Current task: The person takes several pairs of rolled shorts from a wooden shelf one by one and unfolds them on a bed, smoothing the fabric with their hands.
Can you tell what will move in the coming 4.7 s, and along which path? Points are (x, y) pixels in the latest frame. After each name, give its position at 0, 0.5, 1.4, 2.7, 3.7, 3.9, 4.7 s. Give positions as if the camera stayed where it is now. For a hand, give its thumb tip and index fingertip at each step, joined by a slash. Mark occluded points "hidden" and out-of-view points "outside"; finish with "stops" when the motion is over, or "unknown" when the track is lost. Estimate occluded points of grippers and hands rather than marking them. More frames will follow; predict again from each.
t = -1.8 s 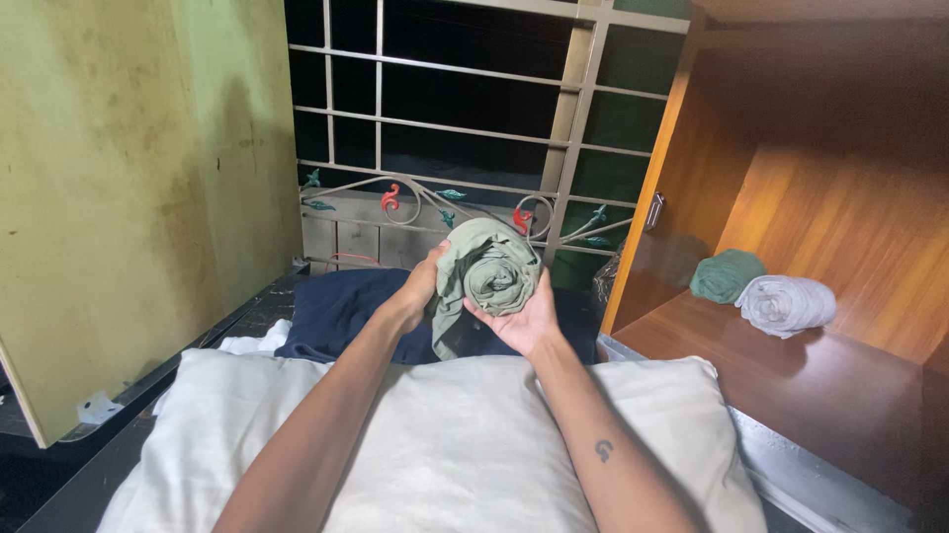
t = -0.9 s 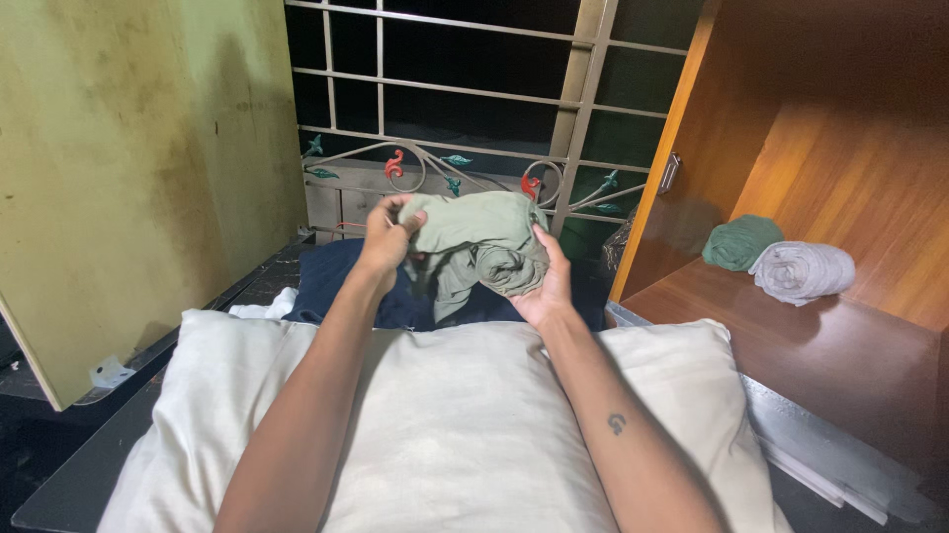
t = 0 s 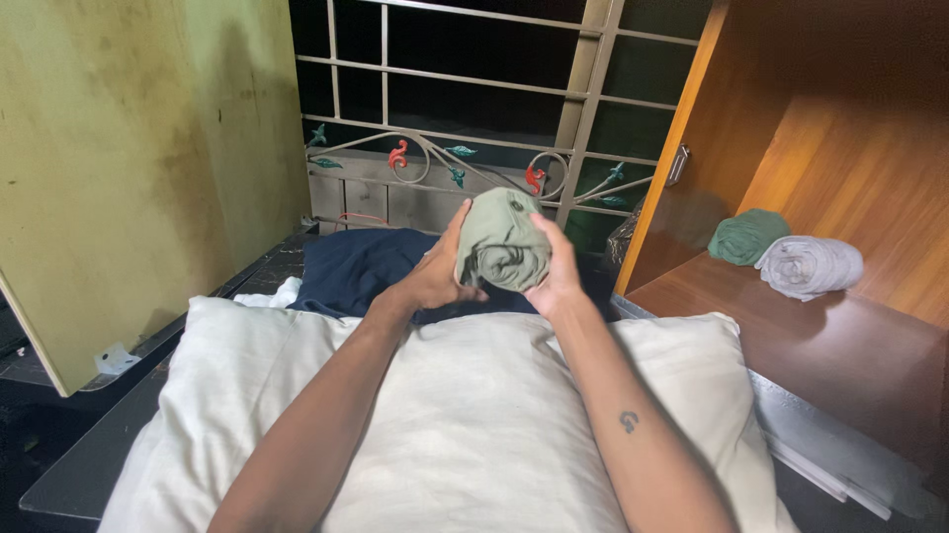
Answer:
olive green cargo shorts: (501, 244) (510, 226) (471, 280) (471, 267) (497, 273) (489, 263) (467, 266)
left hand: (486, 305)/(465, 202) (452, 270)/(462, 199) (378, 304)/(392, 245) (447, 296)/(465, 273) (484, 278)/(465, 232) (491, 266)/(465, 207) (437, 228)/(445, 247)
right hand: (533, 217)/(510, 221) (545, 219)/(509, 218) (516, 275)/(552, 262) (537, 234)/(516, 242) (548, 233)/(577, 215) (519, 215)/(522, 200) (509, 257)/(518, 256)

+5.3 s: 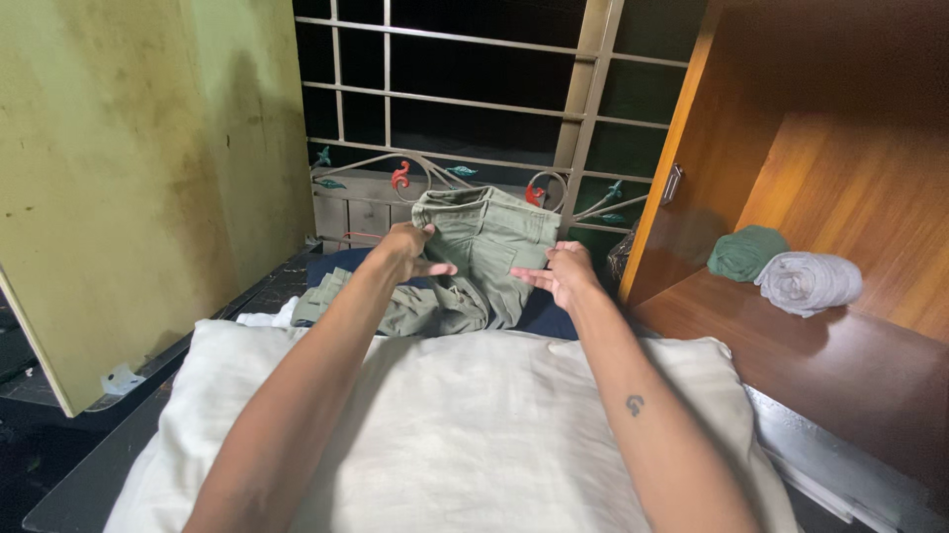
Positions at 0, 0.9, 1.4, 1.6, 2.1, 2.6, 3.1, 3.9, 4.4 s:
olive green cargo shorts: (472, 269) (453, 148) (473, 138) (491, 186) (459, 291) (462, 288) (473, 271) (481, 151) (470, 191)
left hand: (428, 225)/(430, 236) (411, 20)/(419, 6) outside (441, 59)/(440, 66) (490, 181)/(472, 201) (491, 194)/(477, 206) (411, 138)/(416, 147) outside (300, 8)/(302, 15)
right hand: (548, 247)/(547, 244) (563, 72)/(568, 77) (605, 2)/(616, 9) (612, 54)/(607, 70) (489, 180)/(493, 195) (478, 211)/(477, 219) (564, 166)/(562, 170) (691, 31)/(678, 35) (677, 90)/(671, 101)

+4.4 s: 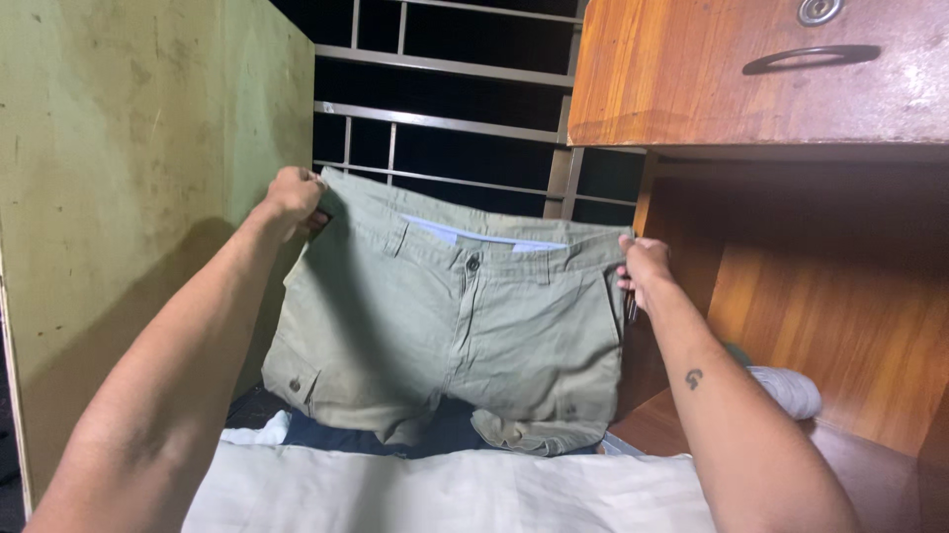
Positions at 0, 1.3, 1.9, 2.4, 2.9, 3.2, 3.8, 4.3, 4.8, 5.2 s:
olive green cargo shorts: (457, 318) (442, 415) (440, 395) (434, 415) (431, 409) (433, 381) (431, 393) (429, 410) (434, 411) (428, 400)
left hand: (325, 183)/(325, 186) (328, 371)/(319, 377) (332, 320)/(326, 325) (324, 366)/(307, 373) (332, 380)/(313, 384) (322, 330)/(321, 327) (325, 348)/(301, 346) (339, 374)/(345, 365) (357, 402)/(361, 364) (345, 390)/(339, 357)
right hand: (623, 237)/(621, 244) (561, 407)/(568, 391) (568, 367)/(567, 359) (552, 403)/(564, 396) (547, 395)/(548, 397) (558, 362)/(562, 357) (553, 374)/(566, 376) (538, 408)/(550, 376) (525, 417)/(528, 386) (525, 399)/(527, 383)

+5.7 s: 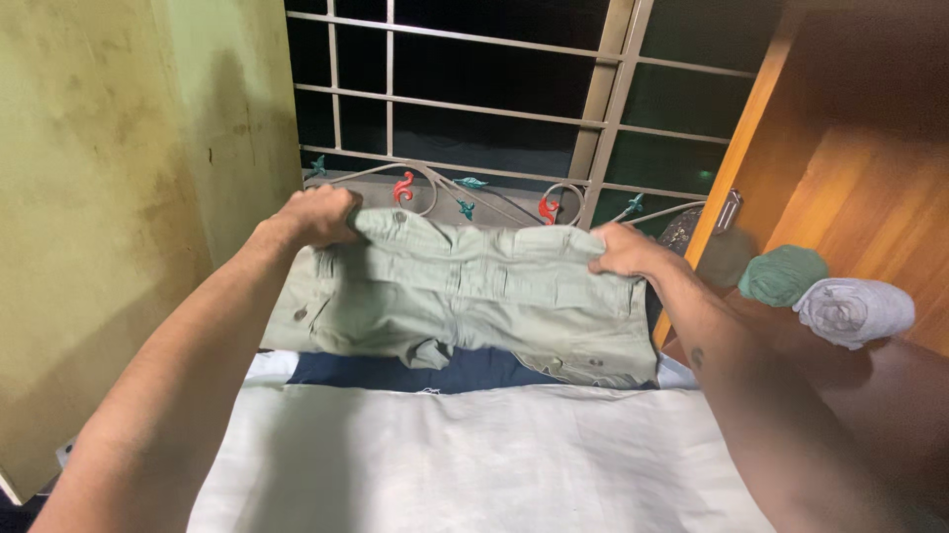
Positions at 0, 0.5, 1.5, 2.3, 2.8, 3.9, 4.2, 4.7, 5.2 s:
olive green cargo shorts: (460, 293) (479, 253) (466, 227) (466, 307) (471, 318) (464, 298) (465, 317) (461, 311) (455, 327)
left hand: (352, 246)/(357, 211) (352, 172)/(356, 136) (315, 80)/(318, 40) (356, 260)/(363, 235) (358, 290)/(337, 279) (340, 235)/(328, 238) (340, 264)/(337, 272) (331, 270)/(331, 269) (331, 264)/(339, 291)
right hand: (591, 273)/(586, 255) (631, 207)/(646, 183) (660, 145)/(658, 130) (598, 302)/(600, 281) (592, 311)/(605, 302) (612, 280)/(622, 269) (594, 306)/(601, 308) (597, 306)/(597, 306) (606, 294)/(595, 297)

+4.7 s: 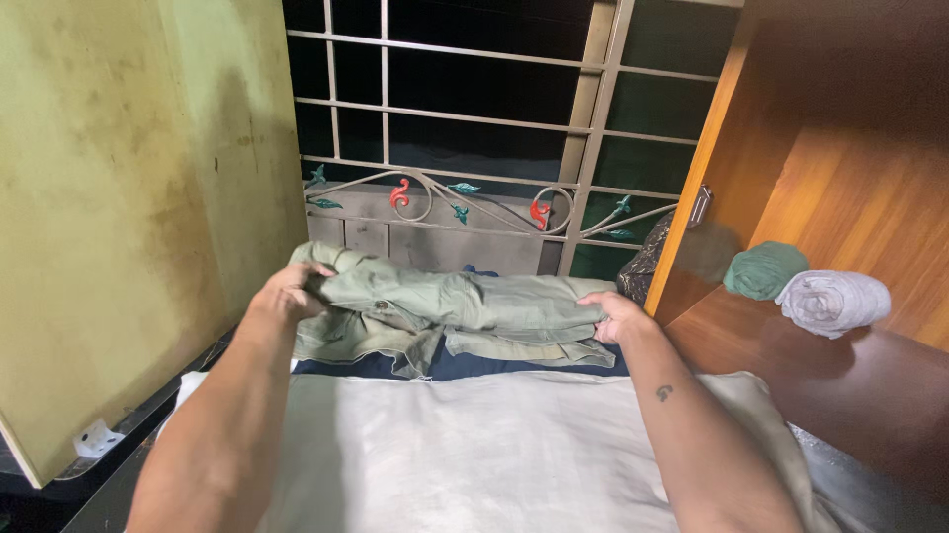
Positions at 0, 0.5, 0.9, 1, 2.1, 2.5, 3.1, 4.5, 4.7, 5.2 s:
olive green cargo shorts: (452, 308) (446, 319) (447, 302) (444, 286) (440, 311) (438, 312) (440, 287) (432, 318) (426, 277) (432, 282)
left hand: (332, 272)/(332, 272) (332, 261)/(339, 287) (321, 279)/(316, 278) (315, 254)/(310, 251) (301, 291)/(281, 286) (292, 296)/(266, 309) (292, 255)/(293, 254) (275, 300)/(253, 277) (266, 268)/(260, 255) (263, 266)/(269, 253)
right hand: (579, 301)/(580, 301) (583, 287)/(575, 291) (585, 291)/(578, 286) (582, 277)/(586, 273) (575, 314)/(588, 307) (582, 295)/(587, 299) (587, 270)/(587, 265) (587, 312)/(588, 301) (586, 296)/(589, 284) (602, 287)/(602, 269)

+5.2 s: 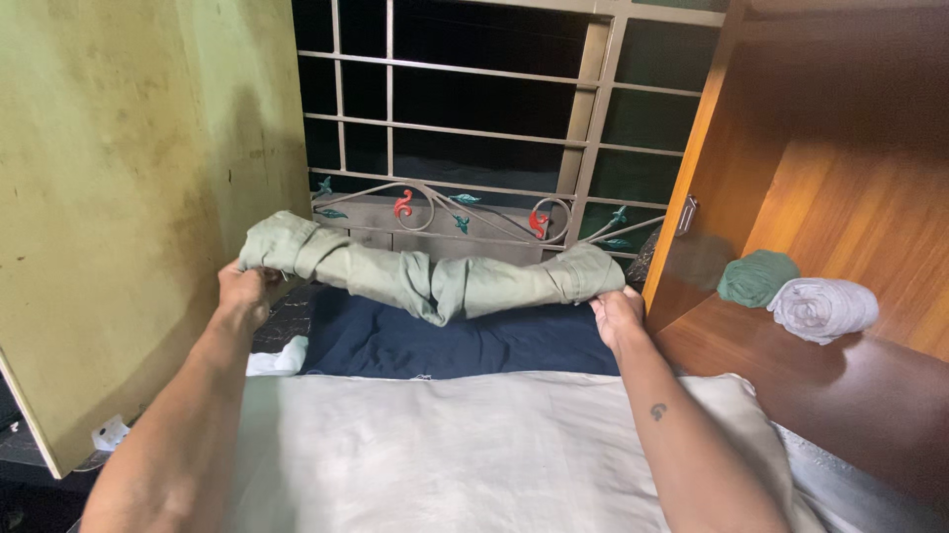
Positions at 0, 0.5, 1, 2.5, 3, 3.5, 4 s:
olive green cargo shorts: (433, 284) (435, 327) (439, 328) (432, 320) (441, 316) (438, 296) (433, 332)
left hand: (271, 268)/(277, 255) (254, 285)/(272, 302) (277, 278)/(279, 269) (280, 265)/(274, 262) (352, 334)/(360, 305) (339, 241)/(343, 238) (350, 284)/(347, 266)
right hand: (597, 290)/(597, 272) (607, 312)/(597, 314) (591, 313)/(598, 299) (585, 289)/(598, 292) (537, 336)/(535, 321) (565, 266)/(562, 264) (550, 313)/(545, 305)

